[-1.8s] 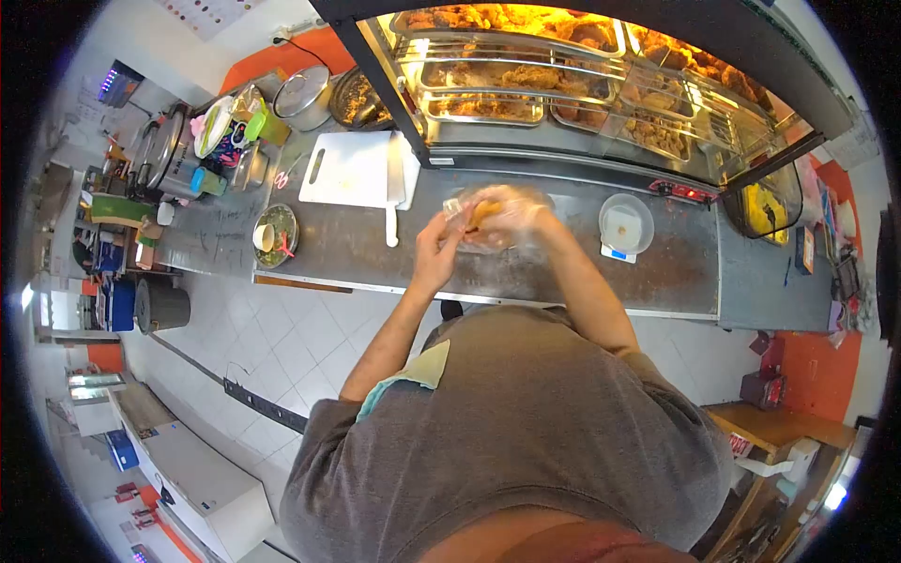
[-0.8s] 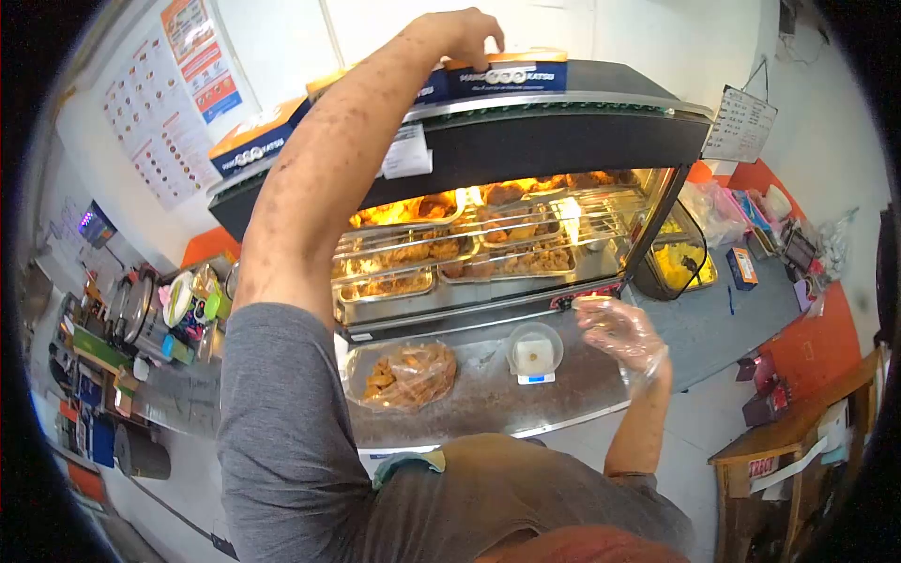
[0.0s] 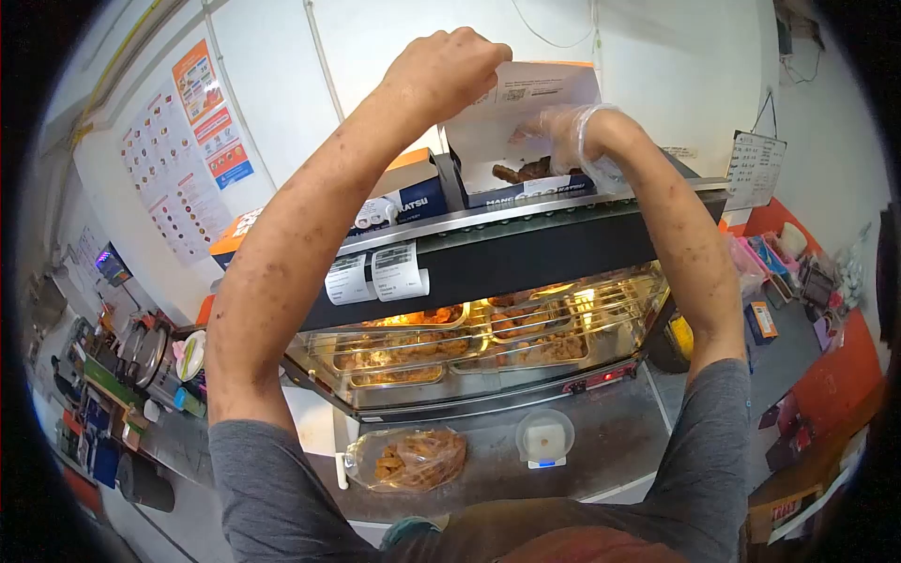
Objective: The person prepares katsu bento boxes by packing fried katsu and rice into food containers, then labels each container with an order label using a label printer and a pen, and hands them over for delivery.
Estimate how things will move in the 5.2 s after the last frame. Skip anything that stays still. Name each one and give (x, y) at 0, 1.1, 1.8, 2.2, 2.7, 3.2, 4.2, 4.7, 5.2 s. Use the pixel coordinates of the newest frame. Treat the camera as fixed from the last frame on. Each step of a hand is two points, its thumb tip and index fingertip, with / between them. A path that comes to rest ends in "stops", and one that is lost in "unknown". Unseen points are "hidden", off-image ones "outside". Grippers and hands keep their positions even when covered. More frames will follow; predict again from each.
clear plastic bag of fried pieces: (411, 460) (411, 460) (411, 460) (411, 460) (411, 460) (411, 460) (405, 475) (301, 554) outside
blue and orange katsu box: (527, 176) (522, 168) (522, 168) (522, 168) (344, 223) (283, 350) stops
blue and orange katsu box: (401, 194) (388, 193) (269, 197) (269, 195) (298, 184) hidden hidden hidden hidden
left hand: (479, 67)/(494, 60) (374, 227)/(390, 168) (242, 230)/(257, 171) (217, 247)/(228, 190) (232, 247)/(244, 187) unknown
right hand: (565, 167)/(531, 138) (529, 208)/(521, 177) (451, 336)/(443, 304) (555, 98)/(578, 89) (410, 168)/(432, 159) unknown

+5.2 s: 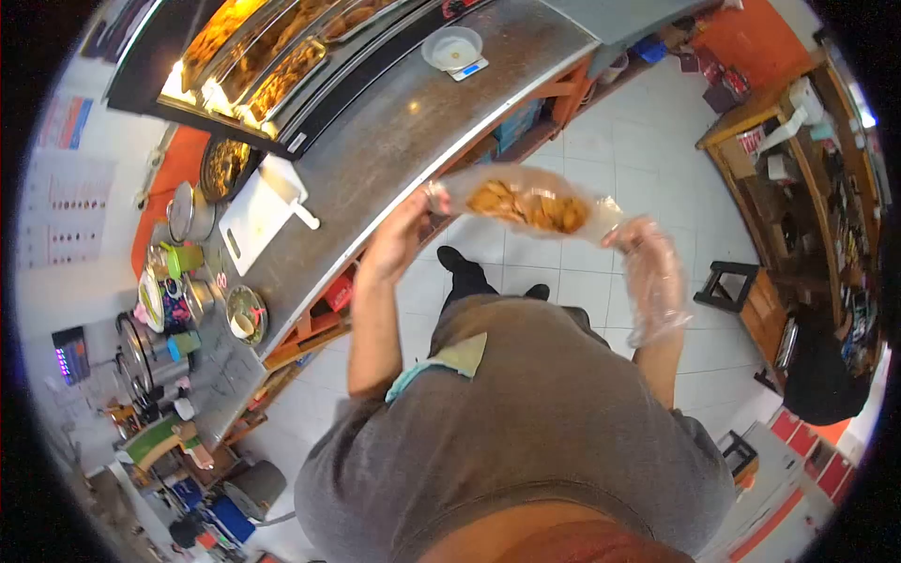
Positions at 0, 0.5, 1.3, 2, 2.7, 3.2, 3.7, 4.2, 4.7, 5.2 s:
clear plastic bag of fried pieces: (527, 203) (508, 259) hidden hidden hidden hidden hidden hidden hidden hidden
metal bowl of green sauce with red spoon: (246, 314) (246, 314) (246, 314) (246, 314) (215, 362) (196, 331) stops
white-handled knife: (290, 197) (290, 197) (290, 197) (290, 197) (288, 193) (299, 186) (326, 184) (300, 178) (214, 206) (255, 138)
white cutting board: (262, 214) (262, 214) (262, 214) (262, 214) (262, 214) (262, 214) (246, 216) (245, 250) (176, 193) (161, 199)
left hand: (421, 198)/(448, 202) (429, 278)/(423, 283) (383, 326)/(384, 324) (297, 352)/(304, 350) (230, 378)/(231, 378) (206, 352)/(208, 355) (240, 258)/(236, 260) (244, 303)/(246, 302) (173, 225)/(175, 223) (149, 235)/(149, 235)
right hand: (649, 227)/(630, 232) (535, 219)/(533, 223) (505, 143)/(496, 140) (327, 143)/(339, 144) (287, 236)/(300, 234) (298, 218)/(298, 203) (326, 213)/(333, 202) (288, 198)/(302, 194) (193, 206)/(205, 206) (241, 155)/(249, 148)

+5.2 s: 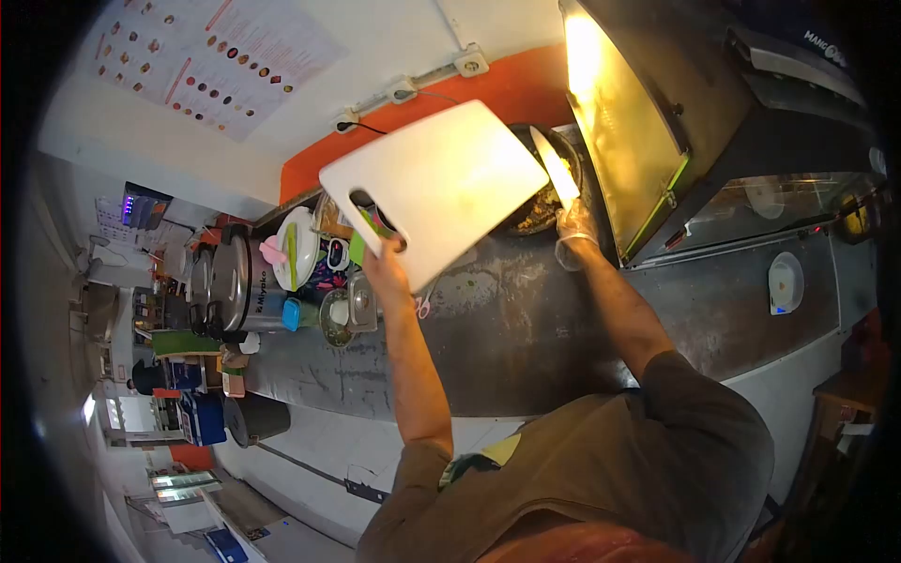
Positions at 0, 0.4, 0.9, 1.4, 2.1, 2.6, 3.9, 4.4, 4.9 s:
white-handled knife: (559, 179) (572, 221) (557, 178) stops
white cutting board: (436, 190) (539, 133) (574, 135) stops
pink-handled scissors: (425, 304) (425, 304) (425, 304) (425, 304) (409, 292) (356, 315) hidden hidden (485, 343)
rectangular steel lid: (362, 303) (362, 303) (362, 303) (362, 303) (362, 303) (359, 297) (353, 372) (385, 436) (478, 356)
steel pan of dark sauce with spoon: (366, 304) (366, 304) (366, 304) (366, 304) (366, 304) (366, 304) (366, 304) (383, 322) (582, 343)
left hand: (395, 239)/(395, 238) (513, 117)/(513, 125) (458, 258)/(451, 251) (473, 446)/(473, 446) (433, 305)/(421, 299) (367, 318)/(365, 321) (350, 380)/(349, 379) (383, 439)/(380, 438) (476, 362)/(466, 356)
right hand: (561, 210)/(570, 206) (570, 256)/(577, 241) (498, 297)/(498, 294) (462, 297)/(461, 296) (585, 361)/(588, 356) (577, 368)/(579, 363) (441, 327)/(450, 321) (402, 327)/(406, 323) (582, 363)/(583, 360)

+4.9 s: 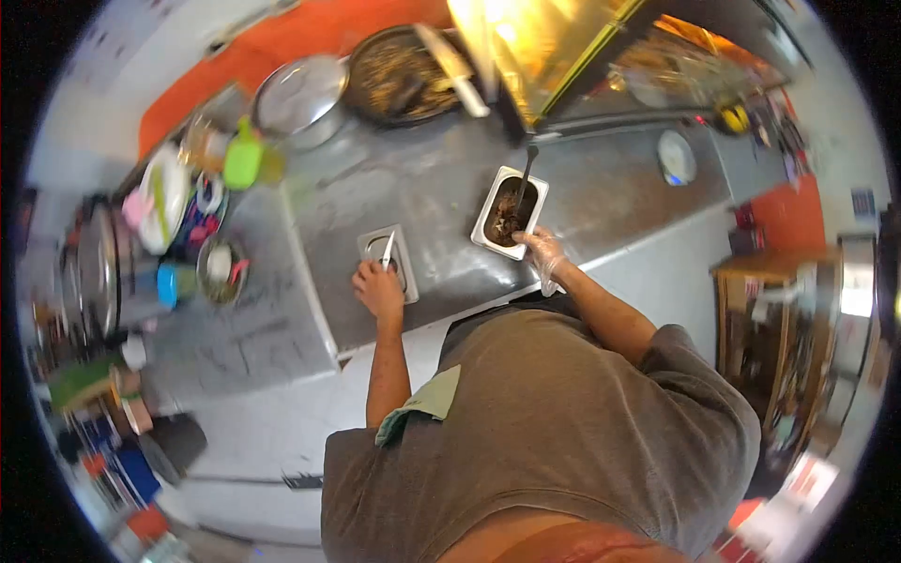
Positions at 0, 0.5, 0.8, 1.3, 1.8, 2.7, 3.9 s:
pink-handled scissors: (387, 255) (415, 249) stops
rectangular steel lid: (389, 265) (413, 248) stops
steel pan of dark sauce with spoon: (510, 213) (594, 200) (676, 207) (748, 185) (735, 117) (725, 104) (711, 173)
sliding glass door: hidden (663, 62) (663, 62) (695, 61) (664, 63) stops
left hand: (390, 270)/(376, 267) (541, 185)/(531, 175) (751, 150)/(758, 143) (758, 106)/(765, 101) (709, 174)/(717, 163) (648, 233)/(645, 223) (652, 208)/(647, 204)
right hand: (512, 236)/(511, 234) (613, 197)/(609, 200) (688, 219)/(685, 220) (750, 198)/(745, 197) (736, 128)/(729, 127) (727, 112)/(722, 112) (709, 86)/(703, 78)

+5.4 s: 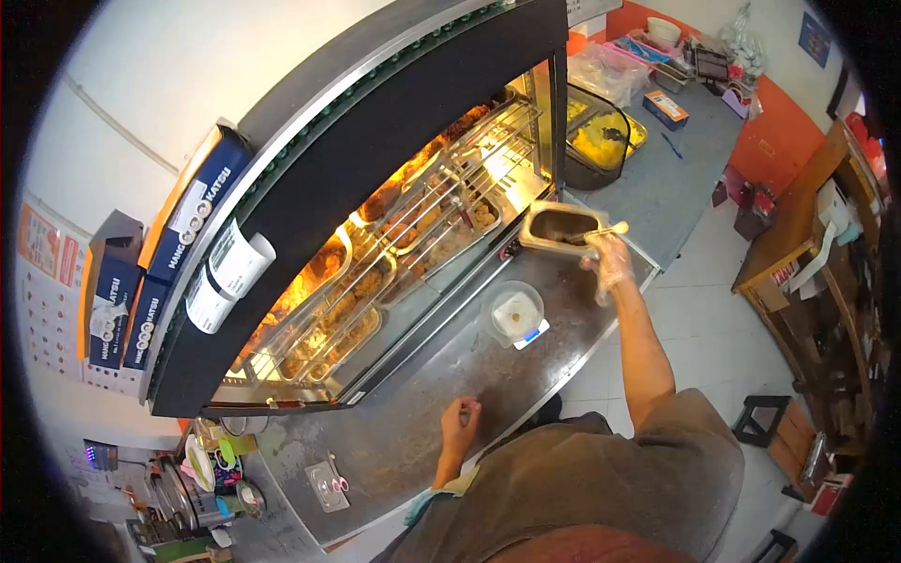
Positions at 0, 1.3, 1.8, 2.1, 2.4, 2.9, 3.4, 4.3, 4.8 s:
steel pan of dark sauce with spoon: (563, 228) (515, 171) hidden hidden hidden hidden hidden hidden hidden
sliding glass door: (359, 289) (409, 229) (436, 180) (469, 183) hidden hidden hidden hidden hidden
left hand: (479, 405)/(474, 400) (504, 195)/(487, 199) (524, 154)/(518, 159) (580, 116)/(566, 113) (742, 137)/(735, 134) (857, 205)/(854, 191) unknown
right hand: (589, 236)/(590, 234) (705, 447)/(706, 440) (747, 337)/(743, 341) (773, 359)/(769, 360) (755, 405)/(753, 404) (803, 401)/(800, 402) (840, 373)/(836, 369) (867, 329)/(864, 326) (867, 344)/(863, 341)

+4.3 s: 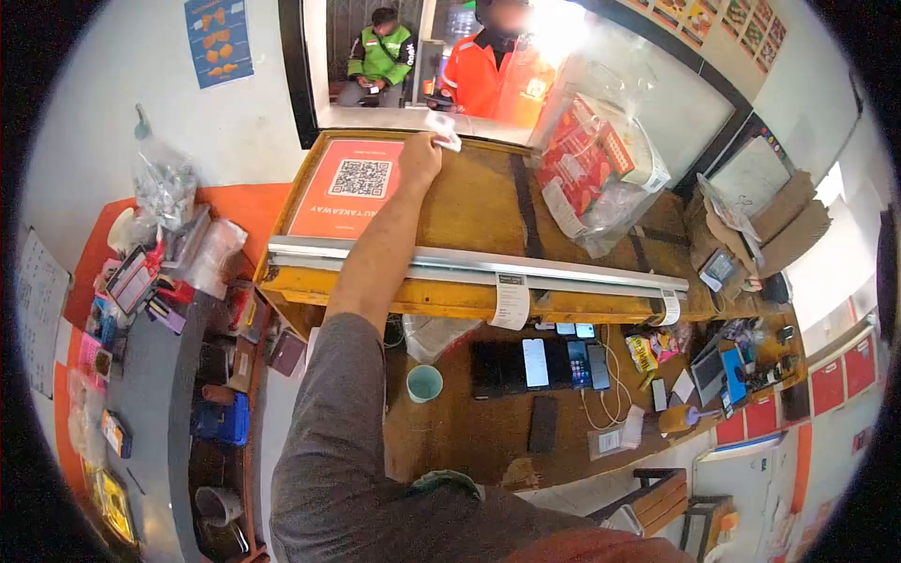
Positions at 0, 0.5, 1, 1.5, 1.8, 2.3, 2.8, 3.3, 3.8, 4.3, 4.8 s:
white printed order label: (442, 131) (444, 159) (417, 250) hidden hidden hidden hidden hidden hidden hidden hidden
left hand: (439, 143)/(447, 138) (447, 168)/(441, 144) (391, 543)/(377, 536) outside unknown
right hand: (601, 428)/(591, 423) (606, 460)/(597, 454) (552, 466)/(541, 465) (393, 562)/(402, 561) outside unknown

